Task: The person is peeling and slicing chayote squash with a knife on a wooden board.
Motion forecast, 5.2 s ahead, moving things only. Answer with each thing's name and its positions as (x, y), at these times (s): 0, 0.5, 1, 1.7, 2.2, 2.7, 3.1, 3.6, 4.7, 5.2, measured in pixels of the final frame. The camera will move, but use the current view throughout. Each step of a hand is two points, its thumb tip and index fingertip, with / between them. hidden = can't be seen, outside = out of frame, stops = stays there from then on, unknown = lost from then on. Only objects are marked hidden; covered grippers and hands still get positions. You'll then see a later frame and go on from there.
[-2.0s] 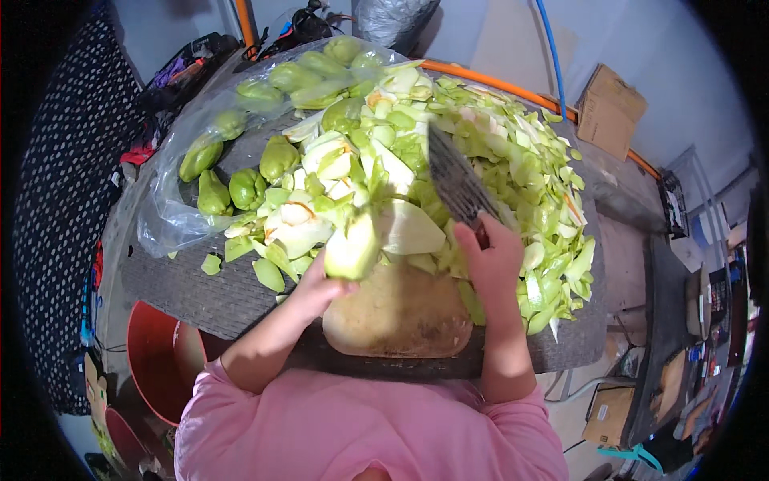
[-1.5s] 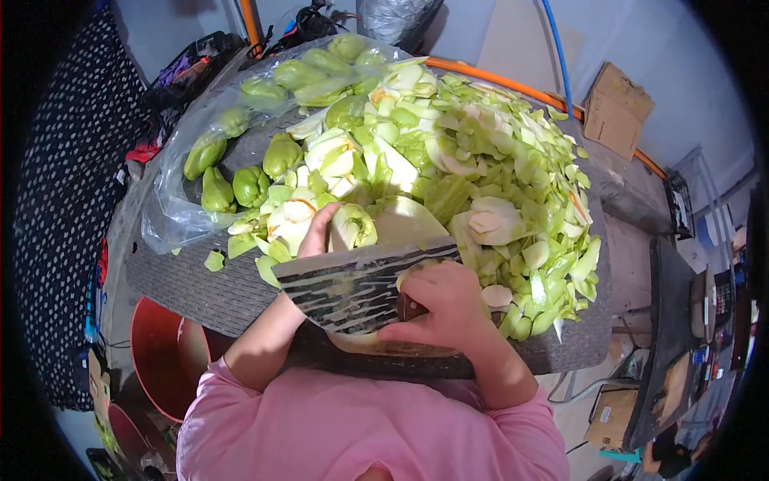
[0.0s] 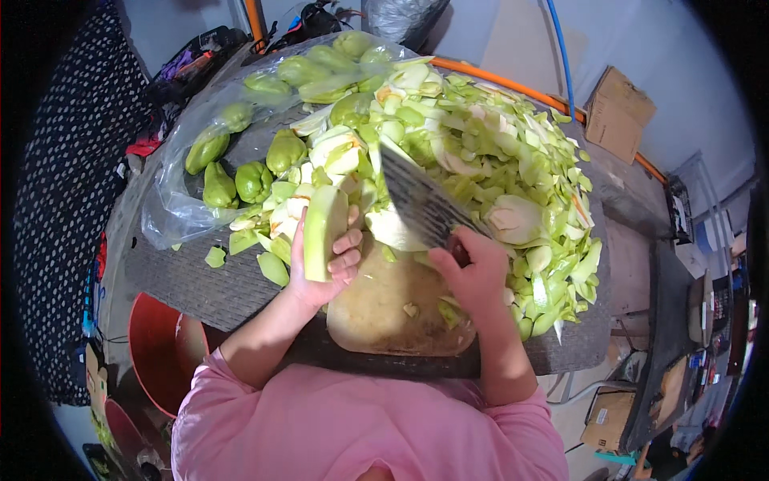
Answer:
cleaver with striped blade: (423, 204) (411, 358) (443, 292) (484, 191) (452, 212) (406, 243) (410, 243) (400, 246) (392, 261) (396, 252)
peeled chayote: (324, 232) (325, 221) (356, 278) (349, 341) (340, 253) (347, 252) (354, 254) (355, 267) (338, 252) (342, 248)
left hand: (306, 208)/(353, 215) (307, 212)/(318, 188) (356, 283)/(351, 238) (328, 362)/(368, 336) (331, 248)/(354, 224) (355, 261)/(356, 217) (361, 267)/(368, 230) (370, 266)/(370, 244) (354, 235)/(349, 222) (329, 234)/(352, 214)
right hand: (428, 251)/(454, 254) (438, 383)/(455, 361) (527, 280)/(531, 279) (490, 212)/(482, 214) (470, 220)/(466, 227) (435, 257)/(427, 254) (440, 250)/(433, 250) (425, 254)/(426, 271) (406, 264)/(407, 276) (416, 258)/(416, 270)

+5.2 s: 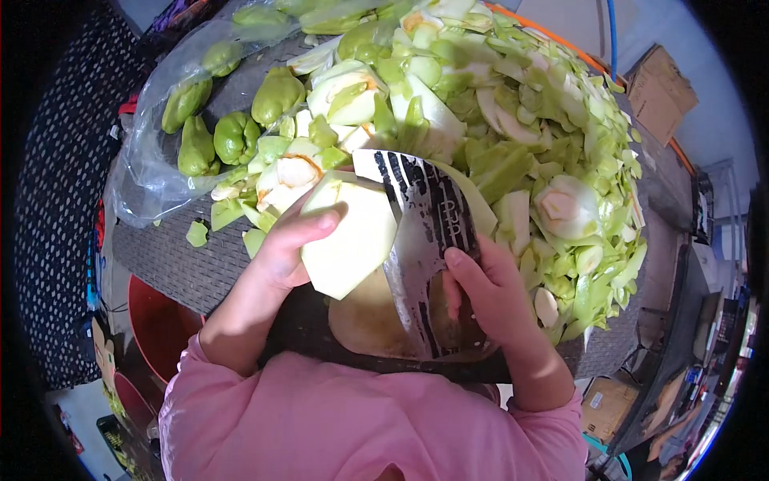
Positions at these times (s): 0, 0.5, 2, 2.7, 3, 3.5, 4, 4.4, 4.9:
cleaver with striped blade: (423, 240) (430, 245) (428, 149) (383, 296) (388, 284) (437, 261) (435, 244) (431, 254) (455, 262)
peeled chayote: (348, 234) (361, 243) (415, 300) (480, 295) (475, 290) (446, 303) (453, 285) (476, 284) (491, 257)
left hand: (329, 220)/(365, 183) (376, 231)/(389, 206) (370, 247)/(406, 228) (329, 335)/(298, 308) (337, 313)/(307, 291) (404, 282)/(402, 271) (414, 252)/(412, 239) (423, 256)/(417, 239) (446, 257)/(442, 254)
right hand: (450, 253)/(447, 266) (441, 254)/(441, 268) (416, 351)/(418, 278) (463, 326)/(480, 257) (458, 325)/(478, 248) (432, 325)/(434, 256) (444, 292)/(442, 244) (481, 273)/(457, 235) (508, 233)/(490, 215)

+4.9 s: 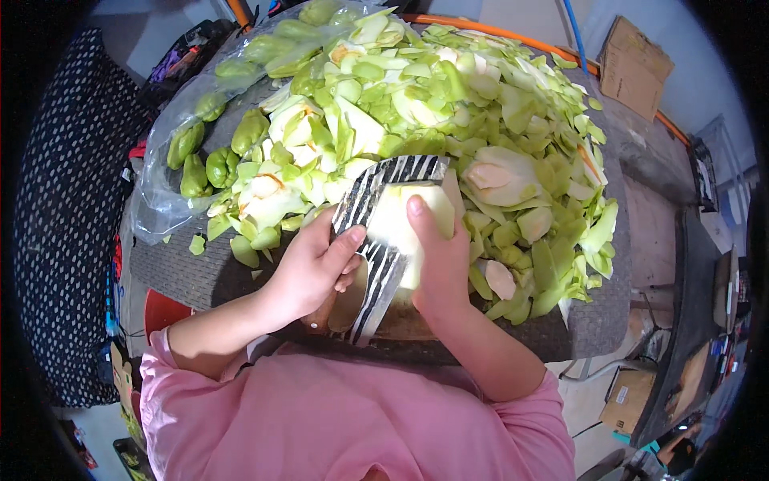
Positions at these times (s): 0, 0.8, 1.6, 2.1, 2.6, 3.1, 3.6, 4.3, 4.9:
cleaver with striped blade: (375, 234) (358, 226) (359, 228) (365, 233) (356, 263) (370, 267) (383, 291) (420, 112) (463, 148)
peeled chayote: (411, 228) (412, 226) (413, 230) (415, 230) (422, 230) (420, 223) (447, 200) (410, 221) (423, 217)
broad flat chayote slice: hidden hidden hidden hidden hidden hidden (385, 198) (330, 113) (330, 113)
left hand: (362, 229)/(365, 231) (340, 213)/(345, 212) (346, 218)/(351, 219) (352, 225)/(358, 224) (341, 262)/(348, 253) (360, 254)/(364, 257) (357, 237)/(365, 243) (394, 180)/(397, 142) (434, 240)/(411, 186)
right hand: (413, 201)/(412, 195) (407, 196)/(409, 188) (418, 193)/(406, 183) (418, 192)/(409, 186) (419, 199)/(407, 191) (438, 179)/(416, 181) (492, 167)/(451, 157) (460, 191)/(424, 176) (480, 180)/(471, 163)

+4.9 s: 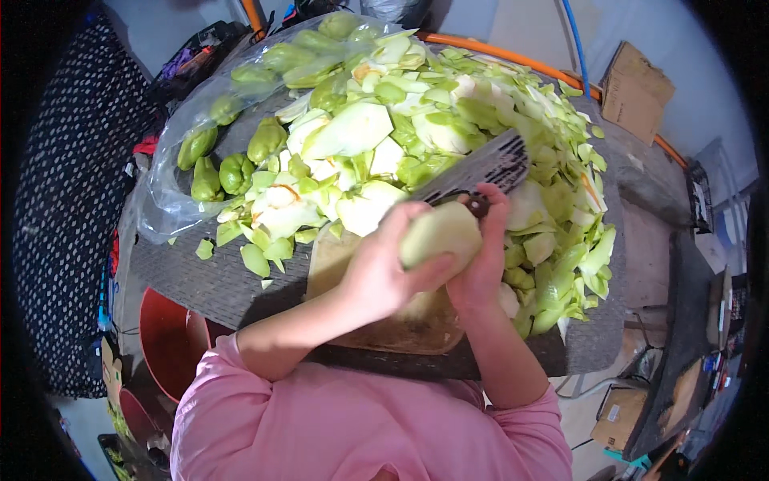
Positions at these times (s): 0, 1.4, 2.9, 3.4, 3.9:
cleaver with striped blade: (478, 174) (388, 229) (391, 243) (388, 254) (393, 244)
peeled chayote: (440, 238) (326, 207) (353, 241) (362, 239) (369, 233)
left hand: (449, 260)/(429, 208) (336, 199)/(340, 184) (362, 232)/(365, 224) (370, 226)/(373, 218) (366, 219)/(375, 216)
right hand: (493, 205)/(485, 188) (416, 246)/(431, 191) (408, 241)/(412, 199) (406, 241)/(411, 208) (410, 242)/(418, 209)

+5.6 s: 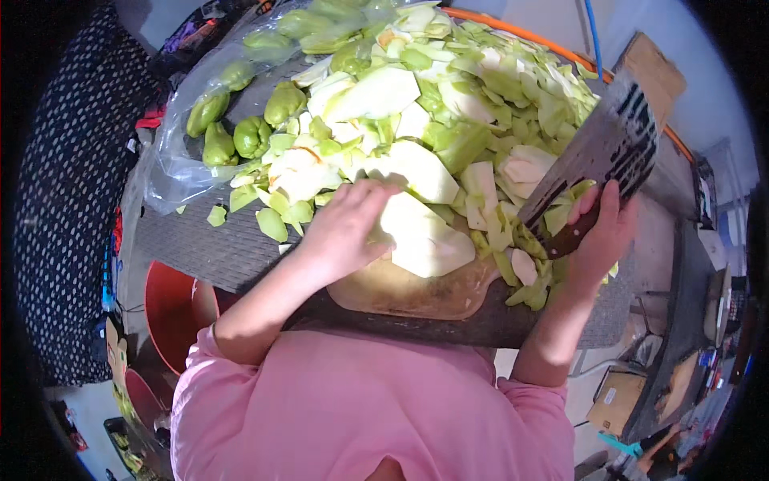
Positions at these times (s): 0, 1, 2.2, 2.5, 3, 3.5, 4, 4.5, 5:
cleaver with striped blade: (598, 156) (571, 166) (403, 251) (476, 177) (634, 184) (666, 232) (660, 226) (585, 144) (649, 184)
peeled chayote: (427, 238) (438, 252) (405, 152) (378, 150) (464, 55) (458, 48) stops
pale chayote half: (418, 171) (418, 171) (418, 171) (418, 171) (418, 171) (418, 171) (418, 171) (422, 179) (431, 60)
left hand: (389, 234)/(395, 192) (179, 313)/(181, 305) (395, 142)/(393, 132) (384, 145)/(376, 123) (427, 26)/(397, 9) (494, 302)/(528, 290) (474, 217)/(494, 205) (405, 198)/(400, 153) (412, 71)/(394, 31)
right hand: (608, 182)/(603, 180) (575, 189)/(573, 187) (411, 305)/(404, 261) (465, 230)/(481, 180) (636, 214)/(629, 191) (657, 243)/(645, 238) (652, 238)/(653, 231) (566, 186)/(583, 184) (636, 228)/(615, 216)

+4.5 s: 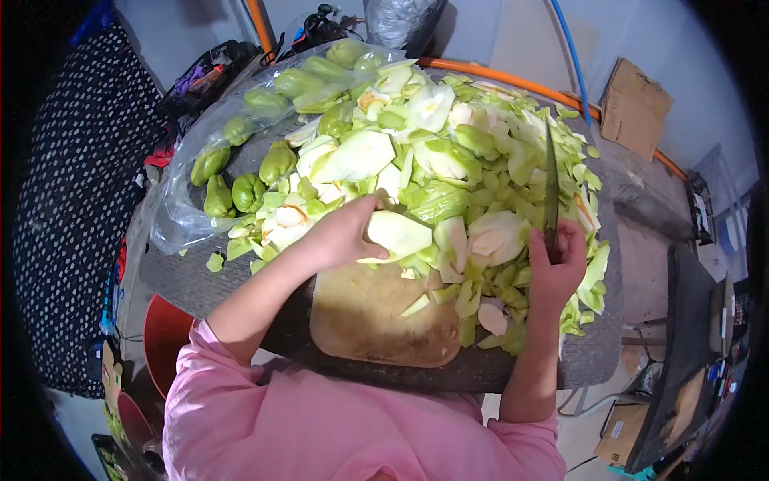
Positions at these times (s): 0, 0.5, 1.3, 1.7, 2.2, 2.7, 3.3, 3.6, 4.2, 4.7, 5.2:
cleaver with striped blade: (552, 186) (616, 215) (565, 121) (533, 81) (518, 360) (412, 351) (283, 322) (317, 268) (409, 186) (321, 276) (456, 169)
pale chayote half: (396, 236) (391, 125) (274, 190) (275, 183) (277, 188) (258, 187) (132, 234) (133, 249) (336, 198) (327, 203) (343, 248)
left hand: (382, 254)/(377, 212) (374, 138)/(363, 98) (253, 171)/(271, 165) (257, 170)/(272, 163) (264, 174)/(283, 167) (244, 178)/(258, 168) (119, 236)/(122, 215) (119, 250)/(125, 228) (336, 190)/(340, 171) (311, 199)/(347, 210) (335, 246)/(355, 208)
right hand: (534, 232)/(552, 227) (603, 262)/(584, 254) (442, 238)/(474, 233) (546, 70)/(561, 117) (509, 390)/(537, 386) (507, 141)/(533, 166) (280, 355)/(295, 341) (313, 299)/(332, 289) (411, 244)/(437, 233) (342, 322)/(365, 292) (451, 210)/(472, 223)

